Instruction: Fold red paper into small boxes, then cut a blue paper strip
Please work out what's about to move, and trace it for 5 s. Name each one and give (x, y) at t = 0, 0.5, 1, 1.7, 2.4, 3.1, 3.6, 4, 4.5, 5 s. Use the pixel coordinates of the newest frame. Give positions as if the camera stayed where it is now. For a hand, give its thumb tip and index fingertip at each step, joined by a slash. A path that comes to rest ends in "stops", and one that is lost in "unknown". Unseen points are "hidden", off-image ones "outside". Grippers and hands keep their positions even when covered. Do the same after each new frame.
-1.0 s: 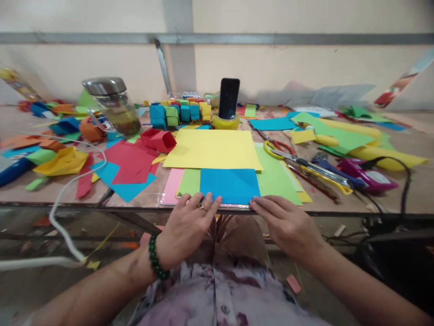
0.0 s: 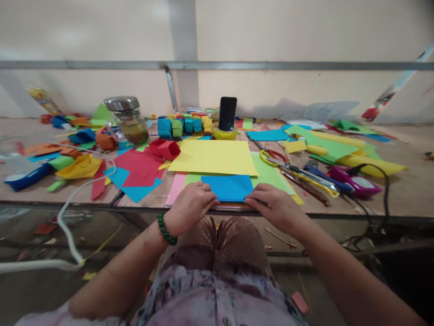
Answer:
blue paper sheet: (228, 188) (231, 187) (228, 190) (230, 190) (228, 188) (233, 194) (233, 207) (228, 223) (236, 246) (239, 224)
left hand: (219, 201)/(213, 206) (218, 193)/(217, 193) (207, 210)/(219, 196) (215, 201)/(210, 206) (224, 205)/(224, 198) (221, 207)/(218, 203) (227, 221)/(221, 235) (230, 224)/(224, 239) (219, 204)/(209, 220) (245, 226)/(235, 218)
right hand: (246, 199)/(246, 204) (246, 192)/(246, 191) (259, 206)/(241, 199) (248, 198)/(247, 202) (240, 198)/(231, 194) (263, 209)/(251, 202) (253, 233)/(245, 231) (238, 244)/(240, 230) (237, 264)/(241, 264) (240, 246)/(240, 244)

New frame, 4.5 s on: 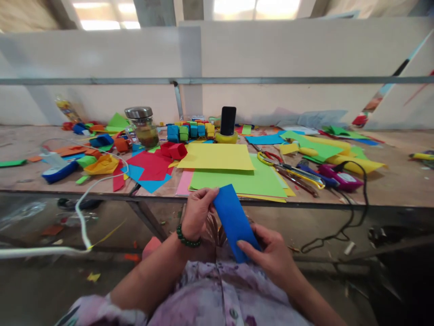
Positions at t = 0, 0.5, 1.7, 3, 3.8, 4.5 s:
blue paper sheet: (236, 224) (238, 209) (239, 207) (226, 191) (226, 190) (203, 182)
left hand: (222, 189)/(214, 204) (243, 207)/(235, 204) (238, 207)/(228, 220) (239, 209)/(235, 212) (237, 207)/(233, 214) (226, 202)/(221, 206)
right hand: (237, 239)/(241, 241) (240, 227)/(240, 227) (237, 228)/(235, 223) (241, 214)/(247, 200) (236, 216)/(239, 210) (322, 168)/(313, 166)

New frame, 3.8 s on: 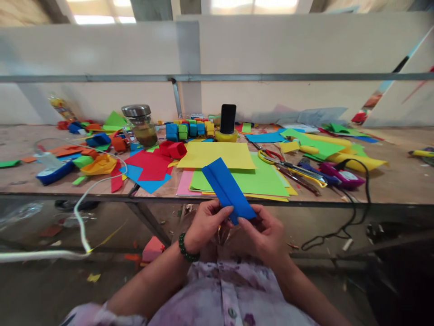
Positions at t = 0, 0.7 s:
blue paper sheet: (229, 190) (204, 182)
left hand: (240, 208)/(236, 214) (228, 203)/(223, 206)
right hand: (239, 217)/(241, 210) (324, 166)/(315, 164)

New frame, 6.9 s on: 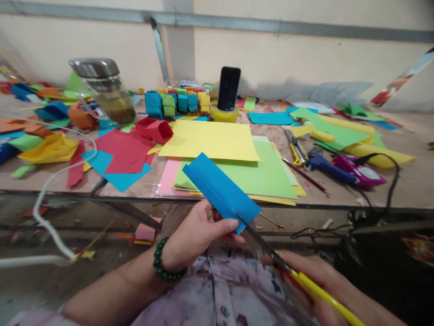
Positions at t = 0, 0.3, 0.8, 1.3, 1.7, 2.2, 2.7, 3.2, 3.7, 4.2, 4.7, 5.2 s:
blue paper sheet: (221, 191) (222, 192) (220, 191) (221, 192) (221, 192) (222, 191) (224, 194) (223, 194) (227, 197) (234, 205) (235, 206) (236, 210)
yellow and red handled scissors: (285, 267) (284, 267) (278, 266) (276, 266) (277, 265) (273, 264) (270, 261) stops
left hand: (245, 221)/(236, 213) (246, 223)/(237, 213) (245, 222)/(236, 213) (236, 208)/(233, 214) (235, 208)/(233, 213) (239, 210)/(236, 217) (240, 214)/(238, 220) (241, 213)/(237, 221) (233, 208)/(231, 215) (243, 214)/(239, 220) (242, 214)/(237, 223) (244, 218)/(238, 228)
right hand: (312, 314)/(270, 255) (316, 313)/(259, 262) (293, 310)/(261, 259) (292, 312)/(264, 259) (299, 310)/(256, 263) (295, 306)/(253, 270) (296, 308)/(255, 269) (277, 299)/(247, 261) (273, 290)/(248, 250) unknown

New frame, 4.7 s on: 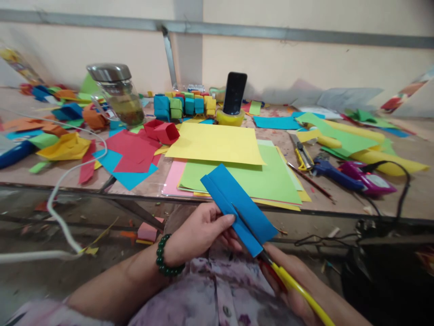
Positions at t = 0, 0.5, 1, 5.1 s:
blue paper sheet: (239, 208) (239, 212) (240, 213) (243, 226)
right hand: (281, 291)/(242, 249) (289, 296)/(245, 253) (291, 292)/(245, 261) (274, 282)/(243, 254)

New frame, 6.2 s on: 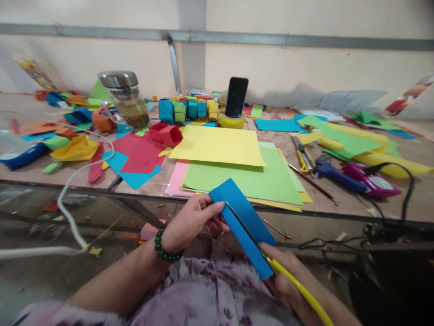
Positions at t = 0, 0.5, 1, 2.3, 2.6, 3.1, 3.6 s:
blue paper sheet: (243, 225) (243, 224) (242, 223) (254, 156) (252, 180) (245, 168) (260, 158)
yellow and red handled scissors: (267, 258) (262, 255) (260, 253) (275, 177) (271, 155) (272, 144) hidden
narrow blue paper strip: hidden hidden hidden hidden (242, 157) (235, 139) (211, 133)
left hand: (231, 203)/(226, 213) (231, 202)/(226, 212) (231, 202)/(226, 211) (255, 137)/(244, 147) (246, 142)/(239, 149) (230, 123)/(224, 128) (218, 119)/(219, 122)
right hand: (279, 279)/(256, 273) (267, 282)/(249, 243) (267, 271)/(248, 240) (265, 159)/(263, 182) (258, 143)/(261, 158) (268, 143)/(270, 143) (264, 149)/(261, 145)

